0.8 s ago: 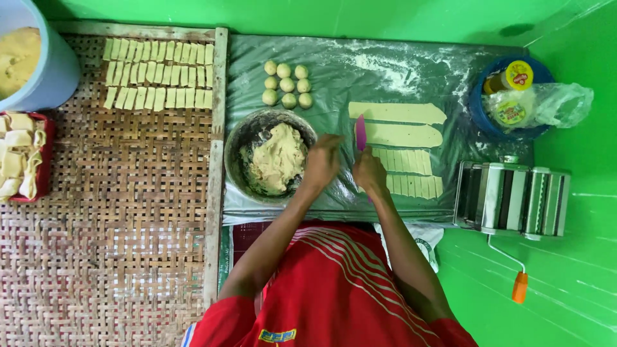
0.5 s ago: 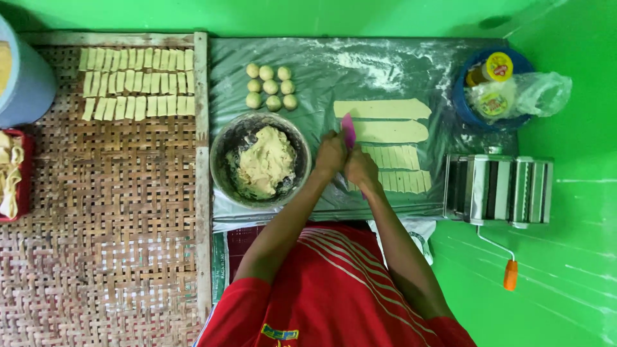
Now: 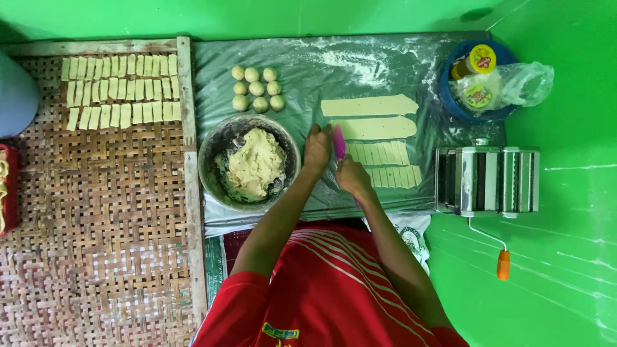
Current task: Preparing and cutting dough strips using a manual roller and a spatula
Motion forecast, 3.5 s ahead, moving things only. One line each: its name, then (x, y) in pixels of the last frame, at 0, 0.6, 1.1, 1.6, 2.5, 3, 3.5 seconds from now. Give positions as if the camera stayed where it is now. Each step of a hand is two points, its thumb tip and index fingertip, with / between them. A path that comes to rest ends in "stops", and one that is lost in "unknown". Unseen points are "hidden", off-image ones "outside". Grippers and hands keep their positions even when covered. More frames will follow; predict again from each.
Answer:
pink plastic spatula knife: (339, 147) (348, 174) (331, 163) (329, 158) (348, 138) (341, 137) (341, 135)
left hand: (330, 135)/(330, 129) (320, 143)/(317, 140) (253, 151)/(234, 145) (256, 153)/(246, 147) (329, 150)/(335, 140) (331, 133)/(330, 120) (333, 135)/(331, 121)
right hand: (338, 163)/(341, 168) (349, 189)/(349, 199) (330, 176)/(329, 187) (327, 174)/(328, 184) (345, 153)/(348, 154) (344, 151)/(346, 149) (342, 156)/(345, 156)

